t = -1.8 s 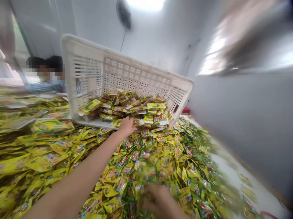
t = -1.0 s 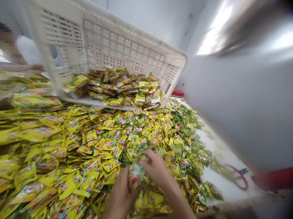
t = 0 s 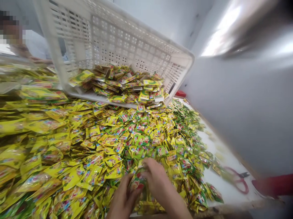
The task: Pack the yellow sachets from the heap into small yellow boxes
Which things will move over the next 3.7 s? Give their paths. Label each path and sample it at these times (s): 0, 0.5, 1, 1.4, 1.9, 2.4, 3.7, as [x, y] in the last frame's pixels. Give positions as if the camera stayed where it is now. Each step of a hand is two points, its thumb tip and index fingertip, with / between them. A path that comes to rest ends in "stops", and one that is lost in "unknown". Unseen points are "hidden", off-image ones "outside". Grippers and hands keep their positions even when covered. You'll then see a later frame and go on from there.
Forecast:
small yellow box: [137, 182] [127, 200] [127, 199] [126, 203] outside hidden hidden
left hand: [138, 187]/[136, 176] [123, 192]/[130, 186] [125, 187]/[127, 180] [125, 197]/[129, 192] [96, 210]/[101, 199] [119, 209]/[122, 210] [141, 133]/[136, 120]
right hand: [144, 173]/[138, 168] [135, 190]/[135, 189] [130, 189]/[131, 185] [131, 195]/[131, 192] [148, 174]/[143, 173] [139, 171]/[142, 167] [155, 169]/[154, 162]

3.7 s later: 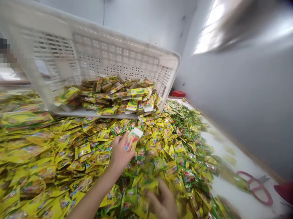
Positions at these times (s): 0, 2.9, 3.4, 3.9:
left hand: [133, 146]/[127, 132] outside unknown

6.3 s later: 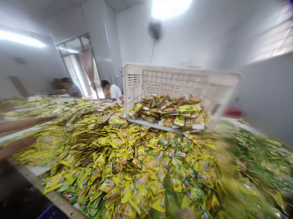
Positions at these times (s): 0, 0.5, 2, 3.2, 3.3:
yellow-green sachet: [211, 201] outside outside hidden hidden

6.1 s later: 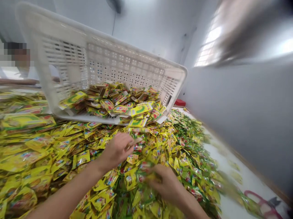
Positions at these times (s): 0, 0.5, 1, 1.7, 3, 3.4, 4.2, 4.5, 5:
small yellow box: hidden [140, 202] outside outside outside outside hidden hidden hidden
small yellow box: hidden [102, 184] [102, 184] [102, 184] [102, 184] [102, 184] [102, 184] [105, 185] outside
small yellow box: hidden [138, 159] [138, 159] [138, 159] [138, 159] [138, 159] [119, 162] [118, 184] [118, 184]
yellow-green sachet: [146, 172] hidden hidden outside hidden hidden hidden hidden hidden
yellow-green sachet: hidden hidden hidden hidden hidden hidden hidden [128, 184] [142, 196]
left hand: [132, 145]/[135, 143] [144, 216]/[141, 193] outside/[144, 202] outside outside outside outside/[82, 218] [105, 190]/[113, 178] outside/[126, 200]

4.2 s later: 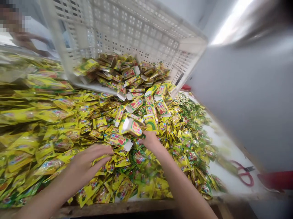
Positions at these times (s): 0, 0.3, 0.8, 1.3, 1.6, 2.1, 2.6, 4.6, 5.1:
small yellow box: [119, 141] [121, 141] [139, 164] [144, 179] [137, 181] [136, 181] [134, 191] hidden hidden
small yellow box: [132, 127] [132, 141] stops
yellow-green sachet: hidden [139, 143] [154, 147] [149, 171] [140, 173] hidden hidden hidden hidden
left hand: [109, 167]/[109, 157] [122, 144]/[128, 138] [138, 170]/[140, 151] [148, 179]/[147, 168] [142, 181]/[141, 168] unknown
right hand: [139, 141]/[141, 136] [139, 146]/[142, 141] [154, 149]/[153, 146] [154, 175]/[152, 178] [144, 172]/[141, 170] [134, 185]/[131, 185] [145, 184]/[145, 182] [189, 166]/[180, 155] [156, 161]/[152, 164]

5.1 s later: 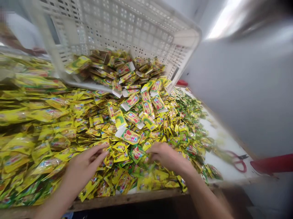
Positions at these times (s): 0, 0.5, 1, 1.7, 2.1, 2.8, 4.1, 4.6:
small yellow box: [129, 136] [131, 137] [138, 175] [133, 179] [136, 181] [135, 178] [138, 180] hidden
yellow-green sachet: [146, 160] [146, 152] [145, 161] hidden hidden hidden hidden hidden
right hand: [153, 155]/[149, 158] [149, 156]/[148, 154] [148, 163]/[146, 161] [138, 175]/[137, 180] [145, 175]/[145, 170] [139, 166]/[140, 164] [149, 172]/[145, 169] [171, 148]/[172, 138]

